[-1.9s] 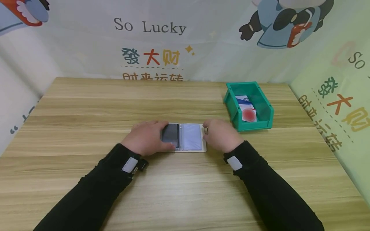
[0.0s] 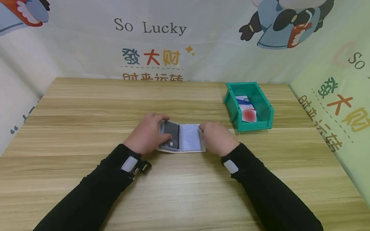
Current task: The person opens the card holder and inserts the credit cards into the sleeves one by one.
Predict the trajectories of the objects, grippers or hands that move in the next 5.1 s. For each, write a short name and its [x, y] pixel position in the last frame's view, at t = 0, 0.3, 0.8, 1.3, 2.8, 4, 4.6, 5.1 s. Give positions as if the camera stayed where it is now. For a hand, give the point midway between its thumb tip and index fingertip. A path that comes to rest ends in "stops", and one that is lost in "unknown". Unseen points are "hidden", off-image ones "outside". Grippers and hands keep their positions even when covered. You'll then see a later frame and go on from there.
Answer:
left hand: [167, 127] [168, 125] [174, 128] [182, 132] [178, 135] stops
right hand: [195, 132] [192, 132] [189, 133] [187, 134] [182, 134] stops

